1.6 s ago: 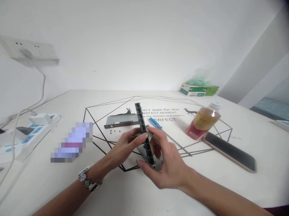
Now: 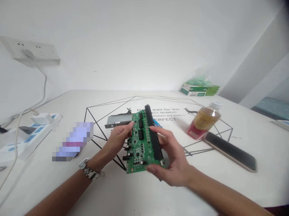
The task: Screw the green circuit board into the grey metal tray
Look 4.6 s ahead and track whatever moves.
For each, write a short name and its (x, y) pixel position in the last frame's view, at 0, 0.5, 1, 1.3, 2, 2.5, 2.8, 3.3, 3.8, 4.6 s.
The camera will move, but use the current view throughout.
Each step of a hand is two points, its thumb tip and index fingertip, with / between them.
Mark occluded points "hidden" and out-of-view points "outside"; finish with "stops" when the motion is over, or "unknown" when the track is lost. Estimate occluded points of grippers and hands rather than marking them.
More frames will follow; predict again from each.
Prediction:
green circuit board: (143, 141) (148, 134) (148, 141) (152, 143) (145, 156) (148, 155) (148, 155) (146, 160) (154, 154) (152, 154)
grey metal tray: (163, 157) (163, 157) (163, 157) (163, 157) (163, 157) (163, 157) (163, 157) (163, 157) (163, 157) (153, 155)
left hand: (135, 122)/(135, 138) (132, 122)/(135, 130) (134, 126)/(140, 143) (129, 124)/(135, 137) (131, 130)/(126, 143) (134, 135)/(124, 145) (133, 133)/(127, 138) (133, 138)/(123, 143) (135, 135)/(131, 137) (135, 134)/(135, 137)
right hand: (147, 170)/(151, 128) (164, 127)/(153, 123) (145, 141)/(148, 146) (147, 152)/(144, 156) (154, 146)/(160, 149) (157, 146)/(163, 150) (154, 145)/(159, 145) (153, 147)/(156, 148) (158, 141)/(159, 141) (152, 146)/(157, 148)

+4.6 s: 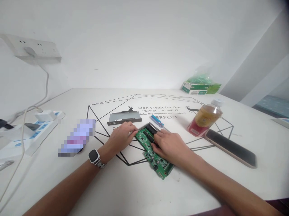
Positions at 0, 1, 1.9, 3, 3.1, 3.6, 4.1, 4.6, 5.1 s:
green circuit board: (154, 150) (152, 151) (149, 160) stops
grey metal tray: (156, 150) (153, 152) (151, 160) stops
blue-handled screwdriver: (164, 127) (164, 127) (176, 109) (159, 118) (161, 118) (163, 117) (164, 111) (164, 106) (160, 107)
left hand: (137, 130)/(138, 133) (133, 129)/(134, 133) (127, 121)/(128, 125) (130, 130)/(132, 130) (132, 131)/(133, 131) (132, 130)/(131, 133) (137, 130)/(136, 132) (152, 129)/(152, 131) (151, 128)/(151, 130)
right hand: (154, 143)/(158, 145) (155, 137)/(160, 136) (166, 120)/(169, 118) (150, 118)/(148, 122) (151, 118)/(148, 122) (152, 118)/(150, 122) (151, 113)/(149, 120) (152, 111)/(153, 123) (149, 112)/(151, 124)

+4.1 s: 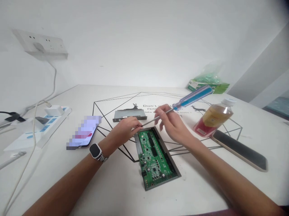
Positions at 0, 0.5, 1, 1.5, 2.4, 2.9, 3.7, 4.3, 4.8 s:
blue-handled screwdriver: (174, 109) (171, 104) (167, 104) (162, 103) (161, 105) (159, 104) stops
left hand: (142, 127)/(141, 130) (158, 127)/(158, 128) (156, 126)/(157, 128) (158, 126)/(157, 127) (157, 125)/(159, 126) (157, 123)/(158, 125) (159, 123)/(160, 124) (157, 122)/(160, 123) (157, 121)/(159, 125)
right hand: (159, 110)/(156, 117) (160, 108)/(160, 121) (156, 109)/(157, 121) (153, 112)/(155, 120) (155, 115)/(155, 118) (154, 115)/(153, 115) stops

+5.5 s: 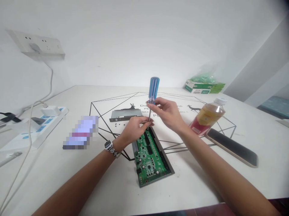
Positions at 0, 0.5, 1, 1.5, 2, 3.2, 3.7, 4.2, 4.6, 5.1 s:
blue-handled screwdriver: (151, 104) (152, 105) (155, 104) (143, 112) (157, 110) (159, 102) (138, 102) stops
small screw: hidden hidden hidden (121, 124) (128, 123) (134, 125) hidden hidden hidden hidden
left hand: (151, 122)/(155, 123) (152, 122)/(155, 124) (127, 111)/(127, 113) (123, 118)/(125, 119) (130, 126)/(130, 125) (137, 127)/(136, 128) (139, 129)/(138, 130) (142, 125)/(137, 126) (142, 125)/(143, 127) (141, 124)/(141, 126)
right hand: (148, 105)/(147, 105) (149, 103)/(145, 104) (150, 100)/(151, 103) (142, 109)/(140, 111) (156, 106)/(155, 108) (157, 97)/(157, 101) (132, 98)/(137, 104) (129, 103)/(133, 105) (135, 112)/(137, 115) (131, 114)/(136, 113)

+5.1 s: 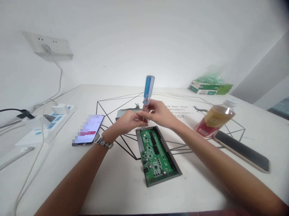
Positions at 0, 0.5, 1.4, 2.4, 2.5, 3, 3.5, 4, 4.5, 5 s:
green circuit board: (156, 156) (156, 156) (156, 156) (156, 156) (156, 156) (158, 158) (150, 141) stops
grey metal tray: (158, 156) (158, 156) (158, 156) (158, 156) (158, 156) (160, 158) (150, 143) (152, 142) stops
blue-handled screwdriver: (146, 103) (145, 103) (146, 102) (145, 104) (145, 104) (185, 77) (178, 81) (142, 106) (156, 98) (165, 95)
small screw: hidden hidden hidden hidden hidden hidden hidden (123, 124) (129, 119) (136, 119)
left hand: (148, 124)/(148, 126) (150, 124)/(149, 122) (151, 120)/(149, 124) (150, 122)/(153, 122) (149, 121)/(153, 122) (169, 150)/(168, 135) (145, 133)/(135, 139) (115, 114)/(111, 120) (127, 122)/(129, 117) (137, 122)/(133, 125)
right hand: (139, 113)/(144, 113) (138, 114)/(148, 116) (139, 111)/(147, 112) (139, 103)/(145, 105) (138, 103)/(147, 105) (177, 64)/(178, 73) (172, 70)/(176, 75) (141, 102)/(143, 103) (153, 91)/(156, 93) (162, 87)/(166, 90)

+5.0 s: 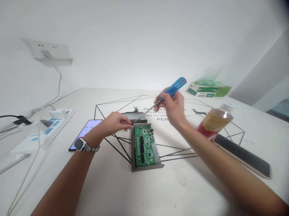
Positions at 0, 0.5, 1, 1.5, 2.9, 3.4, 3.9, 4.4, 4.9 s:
blue-handled screwdriver: (161, 100) (163, 98) (166, 93) (156, 102) (151, 104) stops
left hand: (135, 127)/(131, 129) (137, 126)/(134, 129) (147, 125)/(146, 127) (151, 122)/(150, 124) (152, 123)/(152, 127) (152, 122)/(153, 126) (153, 121)/(151, 125) (153, 121)/(150, 125) (152, 121)/(153, 122)
right hand: (158, 93)/(163, 95) (159, 89)/(164, 93) (159, 88)/(162, 91) (152, 97)/(155, 99) (148, 115)/(155, 118) (146, 115)/(148, 116) (144, 114)/(152, 117) (144, 114)/(153, 117) (147, 112)/(151, 115)

